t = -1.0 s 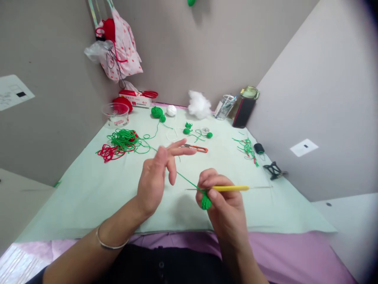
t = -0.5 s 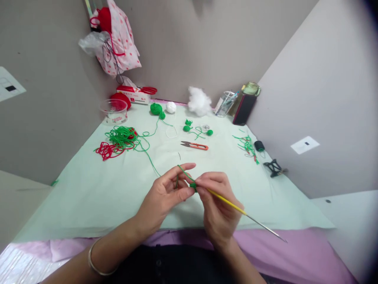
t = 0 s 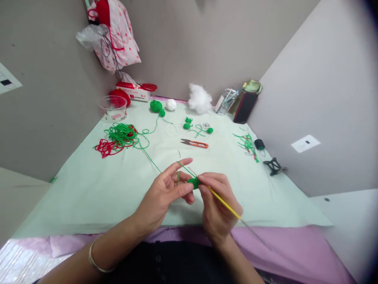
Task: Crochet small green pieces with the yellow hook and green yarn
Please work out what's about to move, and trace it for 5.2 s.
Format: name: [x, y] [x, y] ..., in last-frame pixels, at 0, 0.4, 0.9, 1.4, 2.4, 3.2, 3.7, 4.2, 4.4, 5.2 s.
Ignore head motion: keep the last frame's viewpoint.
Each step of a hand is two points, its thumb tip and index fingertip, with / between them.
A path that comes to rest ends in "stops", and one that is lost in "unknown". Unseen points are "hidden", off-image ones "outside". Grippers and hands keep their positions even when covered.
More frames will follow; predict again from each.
yellow crochet hook: [226, 205] [223, 185] [226, 177] [218, 212] [221, 182] [210, 217] [228, 188] [224, 181] [224, 173] [206, 222]
small green crochet piece with working yarn: [194, 183] [190, 183] [191, 183] [185, 182] [191, 185] [184, 183] [189, 182] [189, 181] [190, 183] [187, 185]
right hand: [200, 183]/[198, 177] [201, 182]/[198, 179] [212, 174]/[202, 177] [194, 190]/[185, 182] [206, 175]/[196, 177] [194, 190]/[185, 183] [199, 181]/[191, 177] [205, 175]/[199, 175] [212, 171]/[202, 176] [195, 191]/[186, 185]

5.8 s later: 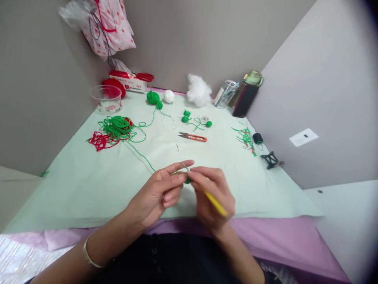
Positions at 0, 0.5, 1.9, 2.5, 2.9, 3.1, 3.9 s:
yellow crochet hook: [216, 204] [224, 168] [229, 176] [223, 179] [227, 169] [236, 183] [206, 211]
right hand: [198, 179]/[191, 173] [211, 167]/[199, 171] [211, 171]/[203, 170] [206, 172]/[198, 173] [215, 167]/[205, 171] [211, 178]/[200, 175] [195, 183]/[188, 175]

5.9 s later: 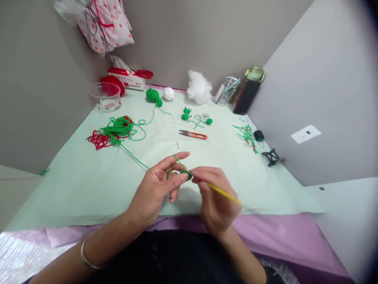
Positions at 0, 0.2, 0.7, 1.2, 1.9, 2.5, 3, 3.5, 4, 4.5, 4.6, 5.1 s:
yellow crochet hook: [224, 193] [227, 193] [226, 168] [202, 215] [223, 192] [228, 168] [233, 187] [209, 205] [226, 168] [202, 208] [219, 199] [206, 207]
right hand: [197, 180]/[188, 174] [203, 177]/[195, 171] [213, 166]/[204, 169] [189, 186]/[182, 179] [202, 176]/[194, 172] [214, 167]/[202, 169] [206, 176]/[197, 172] [196, 179]/[189, 173] [211, 166]/[202, 168] [192, 183]/[184, 176] [200, 180]/[191, 173] [194, 181]/[188, 174]

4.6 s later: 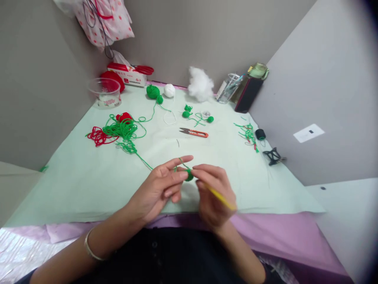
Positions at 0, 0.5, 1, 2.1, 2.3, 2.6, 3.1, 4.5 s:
yellow crochet hook: [220, 197] [207, 205] [229, 171] [238, 176] [227, 176] [227, 165] [204, 212] [226, 166]
right hand: [200, 178]/[192, 171] [195, 179]/[188, 171] [209, 166]/[199, 166] [219, 170]/[207, 168] [209, 171]/[199, 169] [218, 164]/[206, 168] [194, 184]/[186, 177] [216, 164]/[207, 167]

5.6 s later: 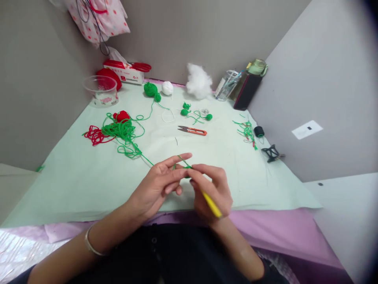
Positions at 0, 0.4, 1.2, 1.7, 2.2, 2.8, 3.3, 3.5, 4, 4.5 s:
yellow crochet hook: [211, 204] [226, 171] [218, 196] [201, 206] [228, 170] [232, 186] [230, 171] [225, 183] [226, 170] [222, 162]
right hand: [197, 179]/[190, 171] [208, 166]/[196, 164] [200, 177]/[191, 171] [191, 179]/[185, 170] [209, 166]/[201, 165] [204, 179]/[193, 174] [210, 169]/[199, 168] [200, 173]/[191, 169] [209, 167]/[200, 166] [212, 160]/[202, 164]

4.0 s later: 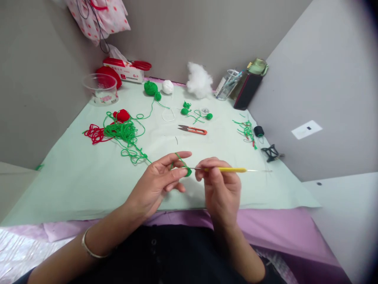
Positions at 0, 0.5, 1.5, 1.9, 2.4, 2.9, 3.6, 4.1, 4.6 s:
yellow crochet hook: [228, 170] [223, 161] [231, 170] [214, 193] [223, 164] [231, 196] [225, 178] [224, 173] [226, 160]
left hand: [191, 168]/[191, 155] [191, 169]/[192, 158] [190, 166]/[190, 150] [190, 165]/[191, 154] [192, 170]/[192, 155] [188, 171]/[189, 158] [190, 167]/[190, 153] [192, 171]/[195, 158] [194, 177]/[201, 159]
right hand: [210, 166]/[201, 165] [214, 159]/[204, 164] [211, 168]/[201, 166] [197, 174]/[192, 167] [210, 162]/[201, 163] [204, 183]/[194, 174] [209, 169]/[198, 168] [206, 168]/[197, 167] [217, 158]/[208, 165]

